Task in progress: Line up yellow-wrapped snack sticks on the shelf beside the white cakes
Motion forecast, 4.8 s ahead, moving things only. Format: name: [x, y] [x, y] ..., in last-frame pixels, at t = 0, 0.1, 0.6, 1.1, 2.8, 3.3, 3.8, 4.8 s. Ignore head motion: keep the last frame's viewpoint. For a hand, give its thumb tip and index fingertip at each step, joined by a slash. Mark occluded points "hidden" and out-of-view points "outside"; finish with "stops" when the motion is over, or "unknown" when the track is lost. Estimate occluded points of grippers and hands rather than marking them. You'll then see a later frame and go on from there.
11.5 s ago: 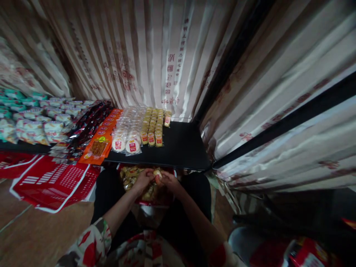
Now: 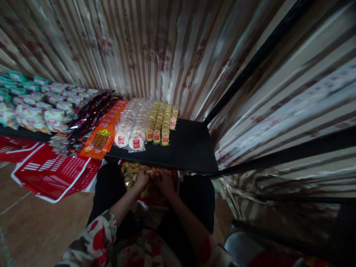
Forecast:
yellow-wrapped snack stick: [151, 173] [151, 173] [161, 173] [178, 143] [173, 126] stops
right hand: [158, 177]/[154, 171] [157, 177]/[155, 170] [164, 178]/[161, 173] [179, 146]/[180, 143] [179, 137]/[177, 131] [172, 166]/[167, 159] [156, 187]/[151, 183] [157, 184]/[153, 182]

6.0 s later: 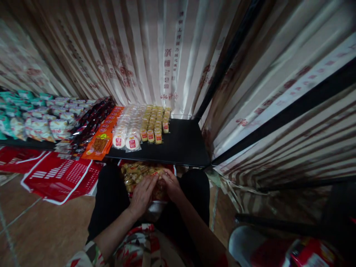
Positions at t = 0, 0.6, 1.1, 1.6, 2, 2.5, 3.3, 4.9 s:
yellow-wrapped snack stick: [160, 173] [157, 169] [169, 152] [169, 131] stops
left hand: [151, 190]/[159, 176] [152, 169]/[150, 161] [165, 152]/[165, 143] [171, 139]/[170, 134] [171, 137]/[168, 133] [170, 136]/[168, 133] [168, 161]/[171, 156] [146, 177]/[149, 174]
right hand: [161, 172]/[160, 171] [163, 170]/[163, 165] [171, 150]/[171, 146] [170, 131]/[171, 129] [169, 132]/[170, 128] [169, 132]/[168, 126] [169, 157]/[164, 152] [152, 174]/[152, 169]

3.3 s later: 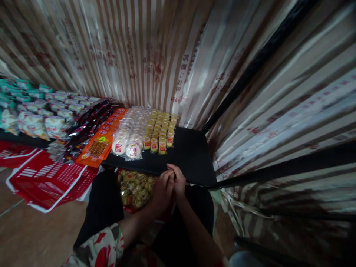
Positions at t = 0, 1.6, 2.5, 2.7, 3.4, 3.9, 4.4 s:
yellow-wrapped snack stick: hidden hidden [157, 187] [162, 187] [175, 151] [173, 143] [170, 144]
left hand: [171, 179]/[175, 173] [144, 189]/[147, 186] [152, 187]/[154, 179] [157, 186]/[162, 179] [173, 164]/[174, 156] [170, 157]/[171, 150] [172, 159]/[173, 148]
right hand: [172, 173]/[166, 166] [150, 186]/[150, 180] [162, 195]/[162, 184] [163, 194]/[162, 185] [176, 154]/[177, 151] [174, 146]/[175, 144] [173, 147]/[174, 146]

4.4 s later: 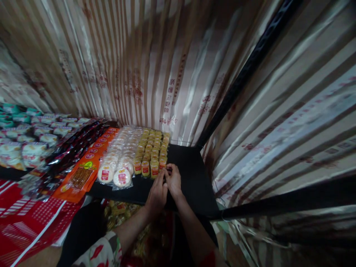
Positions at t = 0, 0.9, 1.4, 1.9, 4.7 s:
left hand: [164, 185]/[165, 171] [166, 188]/[171, 175] [166, 188]/[169, 175] [167, 188]/[169, 175] [138, 232]/[143, 218]

